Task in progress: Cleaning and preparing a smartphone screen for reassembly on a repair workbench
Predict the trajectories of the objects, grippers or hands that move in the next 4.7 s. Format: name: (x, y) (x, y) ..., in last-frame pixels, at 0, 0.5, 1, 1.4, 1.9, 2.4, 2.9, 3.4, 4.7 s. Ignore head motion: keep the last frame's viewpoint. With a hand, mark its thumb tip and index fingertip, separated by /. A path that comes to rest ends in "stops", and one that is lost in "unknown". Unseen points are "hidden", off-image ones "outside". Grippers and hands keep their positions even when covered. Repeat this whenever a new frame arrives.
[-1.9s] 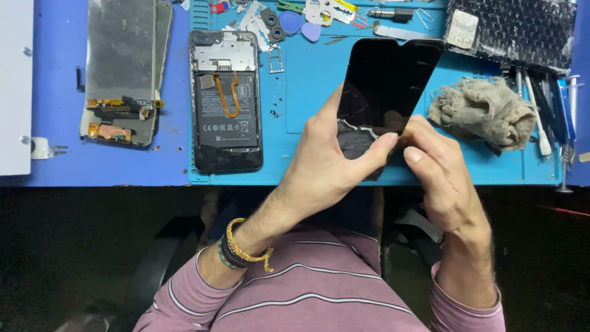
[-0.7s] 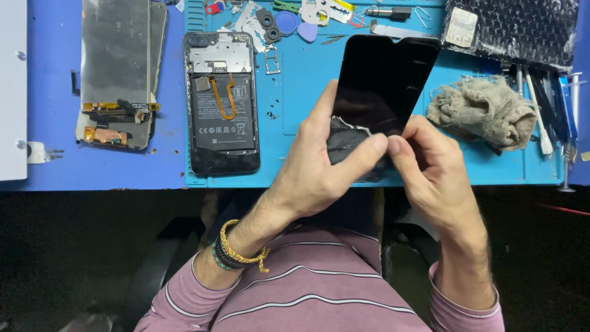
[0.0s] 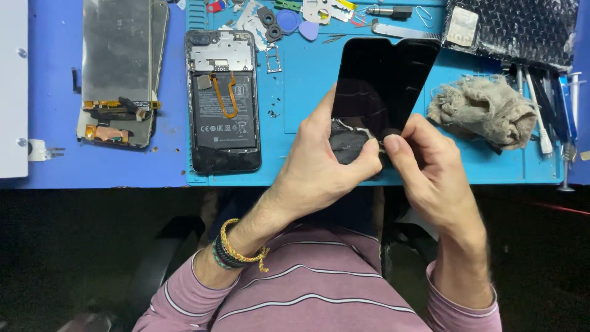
black notched smartphone screen with peeling film: (376, 103) (374, 103) (375, 105) (374, 107) (375, 103) (375, 106) (374, 106) (373, 104) (358, 109)
left hand: (373, 142)/(370, 114) (387, 136)/(369, 121) (376, 140)/(361, 117) (378, 146)/(360, 103) (383, 132)/(366, 107) (376, 144)/(355, 106) (375, 141)/(357, 106) (373, 140)/(358, 105) (367, 117)/(340, 70)
right hand: (390, 139)/(400, 158) (395, 159)/(376, 138) (389, 146)/(373, 135) (409, 134)/(406, 159) (399, 146)/(391, 154) (392, 144)/(400, 166) (391, 143)/(389, 155) (389, 145)/(384, 151) (401, 136)/(392, 152)

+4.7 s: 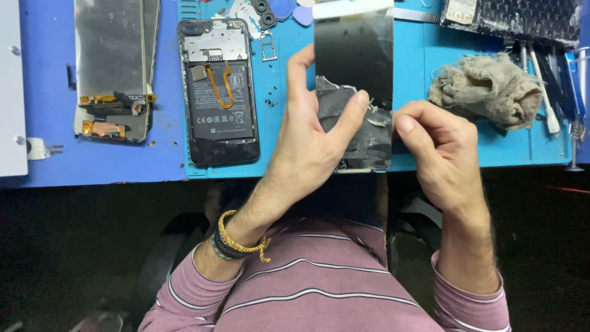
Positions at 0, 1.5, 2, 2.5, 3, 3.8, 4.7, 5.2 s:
black notched smartphone screen with peeling film: (354, 89) (379, 76) (381, 86) (387, 86) stops
left hand: (364, 97)/(335, 50) (368, 103)/(348, 50) (382, 122)/(346, 74) (381, 122)/(362, 97) (369, 123)/(358, 100) (363, 129)/(358, 103) (367, 122)/(362, 85) (360, 121)/(351, 102)
right hand: (400, 117)/(392, 135) (390, 114)/(400, 119) (391, 126)/(390, 122) (383, 124)/(381, 104) (393, 118)/(380, 114) (384, 123)/(379, 112) (377, 125)/(377, 106) (384, 134)/(378, 100)

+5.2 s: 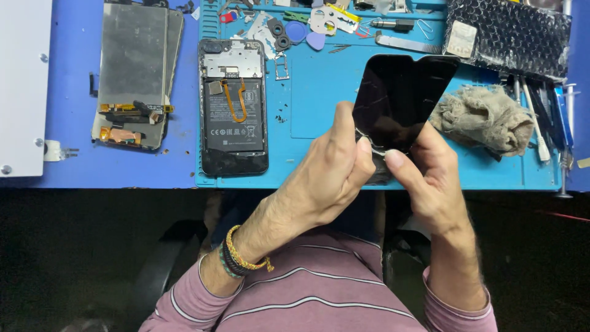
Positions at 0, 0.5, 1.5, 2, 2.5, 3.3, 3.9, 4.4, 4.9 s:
black notched smartphone screen with peeling film: (394, 115) (395, 113) (389, 130) (390, 132) (392, 117) (392, 111) stops
left hand: (369, 143)/(361, 124) (378, 138)/(366, 127) (371, 143)/(375, 136) (378, 139)/(373, 140) (378, 136)/(373, 125) (376, 131)/(372, 125) (367, 141)/(362, 107) (375, 145)/(365, 110) (383, 143)/(371, 115)
right hand: (391, 155)/(385, 123) (382, 150)/(386, 119) (386, 150)/(376, 121) (392, 158)/(378, 116) (380, 151)/(381, 124) (373, 149)/(382, 116) (382, 140)/(386, 113) (390, 157)/(387, 112) (382, 154)/(391, 100)

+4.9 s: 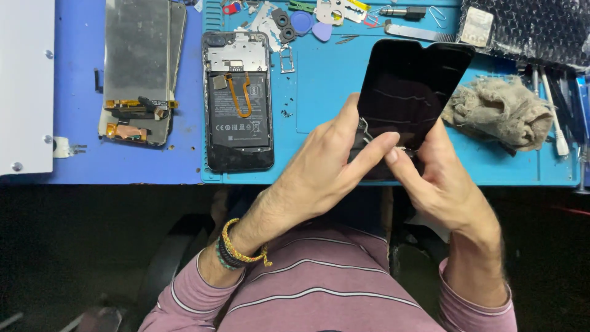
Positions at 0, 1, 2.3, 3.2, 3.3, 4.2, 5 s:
left hand: (389, 140)/(378, 110) (377, 145)/(369, 114) (376, 135)/(360, 127) (377, 132)/(343, 147) (370, 131)/(344, 147) (376, 129)/(351, 146) (384, 140)/(355, 147)
right hand: (389, 151)/(399, 94) (402, 158)/(392, 107) (387, 151)/(393, 112) (384, 151)/(390, 111) (383, 150)/(388, 113) (386, 152)/(392, 114) (385, 150)/(393, 114)

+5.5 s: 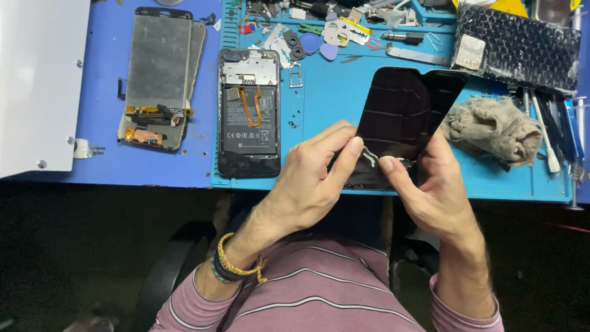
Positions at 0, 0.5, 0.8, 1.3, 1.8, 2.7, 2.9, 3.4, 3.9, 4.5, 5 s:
black notched smartphone screen with peeling film: (401, 124) (405, 122) (401, 127) (410, 124) (408, 126) (407, 124) (409, 125) (409, 123) (411, 129) (411, 139) (412, 141)
left hand: (358, 141)/(346, 164) (382, 149)/(358, 152) (368, 142)/(360, 156) (339, 139)/(363, 142) (378, 150)/(357, 159) (378, 160)/(371, 150) (381, 154)/(363, 157) (360, 144)/(360, 151) (375, 131)/(368, 141) (385, 140)/(383, 137) (377, 153)/(386, 155)
right hand: (385, 159)/(394, 122) (386, 158)/(395, 128) (386, 160)/(393, 126) (391, 159)/(400, 135) (387, 161)/(396, 130) (405, 168)/(399, 129) (404, 142)/(404, 123) (405, 138)/(406, 128) (408, 143)/(408, 122) (407, 151)/(404, 124) (407, 153)/(404, 131)

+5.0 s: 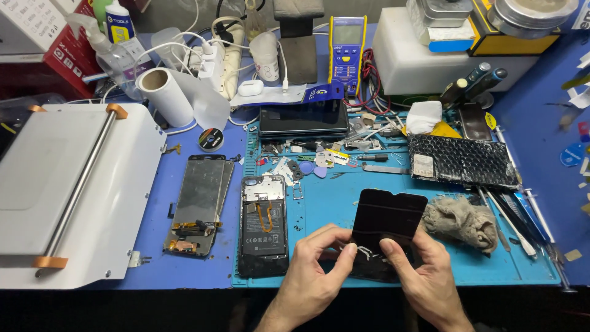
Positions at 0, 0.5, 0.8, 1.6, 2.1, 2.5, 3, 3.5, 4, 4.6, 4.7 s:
black notched smartphone screen with peeling film: (383, 233) (383, 232) (385, 229) (392, 218) stops
left hand: (355, 245)/(363, 246) (357, 241)/(360, 249) (350, 242)/(357, 241) (356, 252)/(362, 229) (367, 243)/(356, 253) (354, 243)/(368, 243) (367, 247)/(362, 248) (372, 245)/(357, 247) (364, 259)/(360, 254) (358, 245)/(358, 244) (356, 246)/(360, 244)
right hand: (385, 243)/(380, 225) (385, 241)/(381, 225) (388, 240)/(388, 226) (390, 236)/(393, 225) (387, 235)/(388, 222) (389, 236)/(393, 226) (387, 233)/(391, 227) stops

